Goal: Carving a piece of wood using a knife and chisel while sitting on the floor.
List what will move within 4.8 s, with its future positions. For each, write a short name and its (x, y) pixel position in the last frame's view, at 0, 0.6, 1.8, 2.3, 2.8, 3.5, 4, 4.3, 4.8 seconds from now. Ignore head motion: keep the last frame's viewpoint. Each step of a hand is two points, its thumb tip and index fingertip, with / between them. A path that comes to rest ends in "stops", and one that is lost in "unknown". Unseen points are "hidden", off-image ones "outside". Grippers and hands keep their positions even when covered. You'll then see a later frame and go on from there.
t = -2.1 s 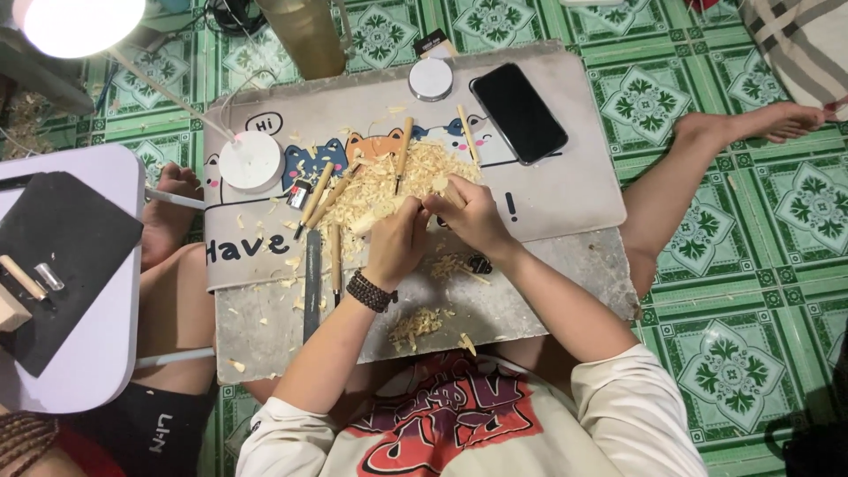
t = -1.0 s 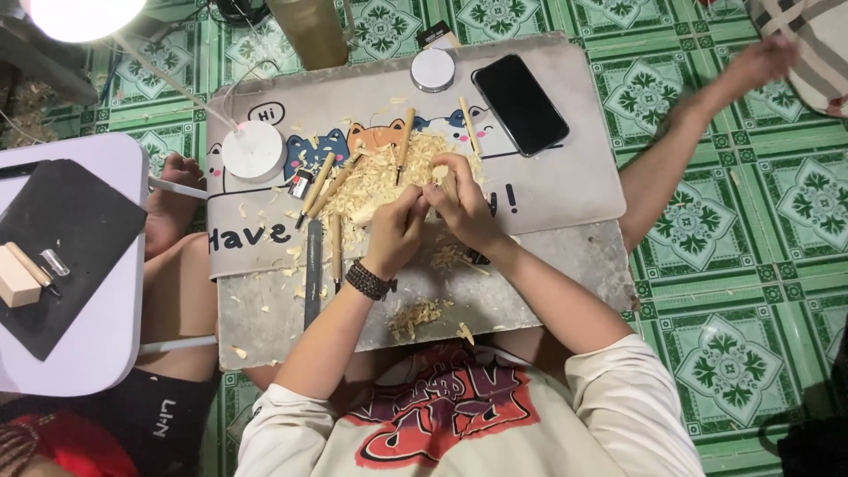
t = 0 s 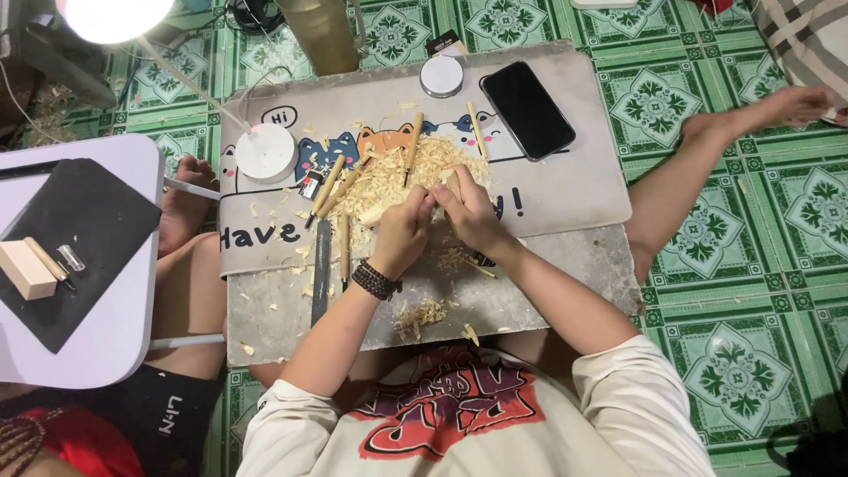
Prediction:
right hand: (438, 185)/(441, 191) (431, 186)/(441, 193) (436, 188)/(436, 169) (435, 181)/(437, 181) (431, 178)/(442, 194) (433, 193)/(440, 182) (427, 200)/(436, 185) (433, 189)/(437, 161) (427, 191)/(432, 177)

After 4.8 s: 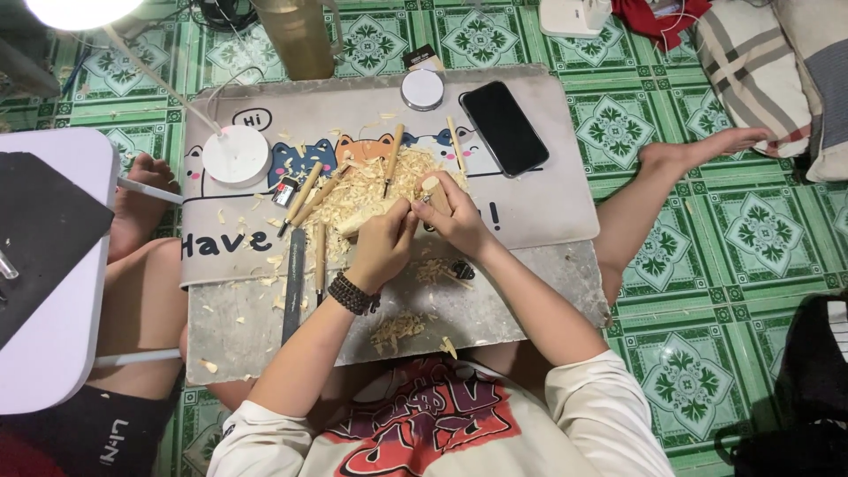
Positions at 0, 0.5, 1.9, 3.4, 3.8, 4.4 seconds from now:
right hand: (411, 200)/(415, 187) (415, 199)/(422, 200) (413, 201)/(422, 190) (414, 192)/(423, 211) (413, 196)/(426, 206) (417, 200)/(426, 197)

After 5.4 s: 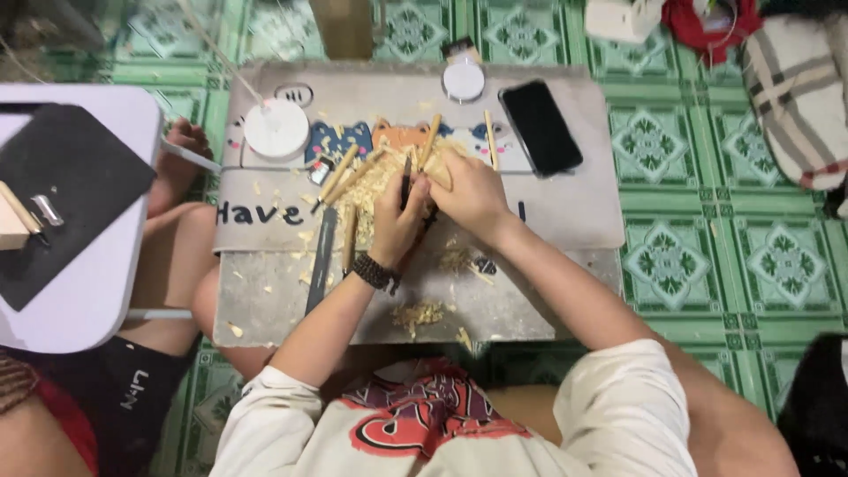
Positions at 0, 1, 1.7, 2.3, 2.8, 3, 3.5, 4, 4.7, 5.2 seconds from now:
pale wooden block being carved: (439, 171) (592, 196) (556, 178) (404, 119) (427, 153) (437, 148) (443, 150) (450, 139) stops
dark-handled carving knife: (405, 183) (447, 225) (500, 184) (383, 101) (415, 138) (407, 132) (415, 135) (423, 136) (433, 111) (430, 113)
left hand: (427, 179)/(425, 183) (466, 218)/(468, 214) (529, 192)/(526, 197) (371, 122)/(387, 121) (400, 151)/(403, 150) (396, 149)/(404, 145) (405, 149)/(412, 154) (408, 149)/(415, 154) (405, 131)/(421, 124) (416, 135)/(414, 137)
right hand: (426, 183)/(446, 175) (580, 218)/(568, 187) (525, 182)/(532, 161) (386, 117)/(377, 98) (399, 153)/(408, 111) (405, 149)/(411, 111) (406, 138)/(411, 119) (409, 139)/(418, 123) (429, 106)/(432, 115) (420, 109)/(426, 110)

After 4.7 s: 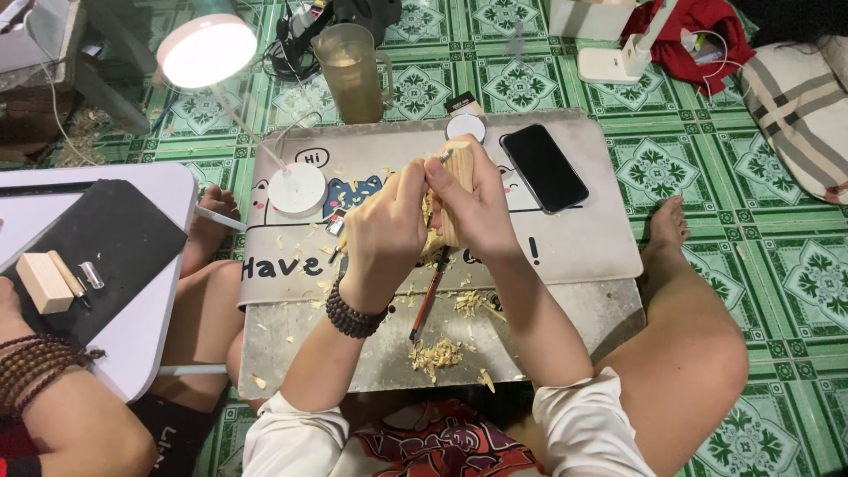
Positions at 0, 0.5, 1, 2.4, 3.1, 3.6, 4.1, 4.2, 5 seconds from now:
pale wooden block being carved: (457, 188) (456, 183) (456, 172) (424, 192) (433, 201) (537, 214) (618, 224) (565, 230) (495, 292)
dark-handled carving knife: (435, 162) (433, 163) (431, 161) (251, 196) (6, 312) (304, 269) (400, 232) (384, 238) (329, 228)
left hand: (410, 181)/(425, 174) (421, 184)/(420, 186) (413, 182)/(416, 183) (269, 195)/(264, 176) (27, 316)/(20, 297) (306, 274)/(318, 270) (396, 243)/(403, 229) (393, 241)/(400, 231) (340, 227)/(350, 250)
right hand: (431, 158)/(435, 165) (423, 161)/(429, 161) (420, 162)/(432, 158) (400, 205)/(406, 195) (404, 214)/(423, 214) unknown

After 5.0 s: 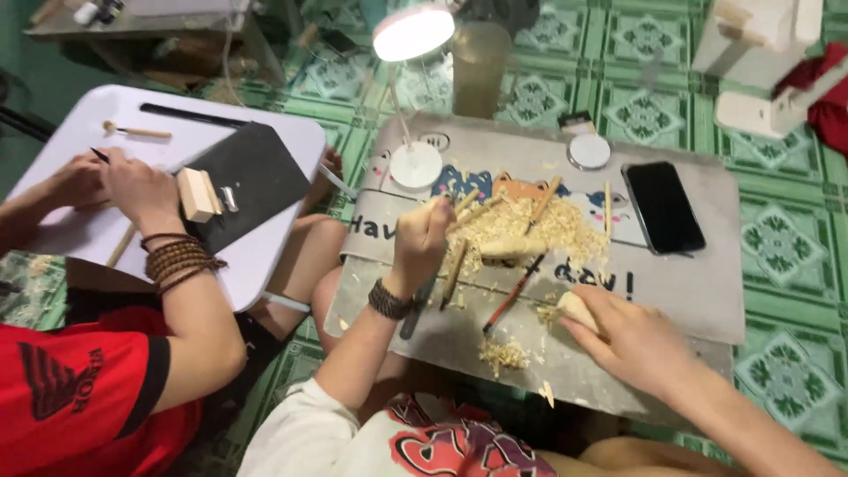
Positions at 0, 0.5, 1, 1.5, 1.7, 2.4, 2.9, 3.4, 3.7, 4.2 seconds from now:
pale wooden block being carved: (579, 315) (562, 337) (549, 334) (510, 213) (488, 211) (503, 226) stops
dark-handled carving knife: (439, 212) (472, 206) (515, 233) (459, 197) (446, 191) (489, 215) (481, 210) (480, 210) (486, 213) (482, 207)
left hand: (450, 214)/(450, 237) (472, 216)/(474, 202) (521, 235)/(505, 242) (458, 200)/(463, 184) (448, 194)/(453, 180) (482, 224)/(496, 210) (483, 222)/(492, 210) (480, 223)/(478, 227) (489, 223)/(484, 228) (478, 222)/(473, 230)
right hand: (561, 330)/(565, 307) (546, 351)/(556, 341) (550, 345)/(557, 326) (487, 205)/(493, 205) (473, 194)/(474, 188) (480, 217)/(489, 199) (476, 214)/(483, 205) (475, 213)/(485, 207) (475, 211)/(486, 209) (476, 214)/(489, 220)

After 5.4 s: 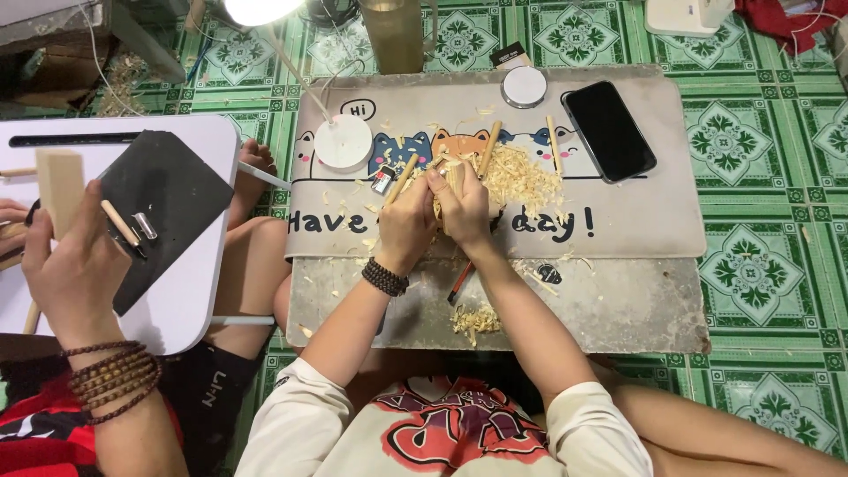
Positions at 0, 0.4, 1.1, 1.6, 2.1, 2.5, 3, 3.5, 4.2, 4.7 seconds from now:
dark-handled carving knife: (435, 170) (428, 173) (436, 174) (427, 172) (410, 180) (407, 183) (401, 185) (416, 185) (437, 171) (431, 166)
red and black pen: (461, 280) (461, 280) (461, 280) (463, 279) (453, 262) stops
left hand: (432, 184)/(435, 195) (429, 185)/(429, 186) (433, 187)/(434, 189) (433, 195)/(437, 186) (421, 178)/(429, 171) (424, 178)/(426, 172) (416, 173)/(420, 171) (429, 178)/(430, 172) (431, 183)/(437, 162) (433, 182)/(439, 168)
right hand: (427, 169)/(442, 184) (423, 178)/(432, 187) (427, 175)/(439, 177) (425, 175)/(438, 183) (417, 182)/(439, 170) (406, 199)/(422, 170) (426, 183)/(424, 168) (433, 173)/(433, 165) (432, 172)/(444, 146) (432, 177)/(439, 157)

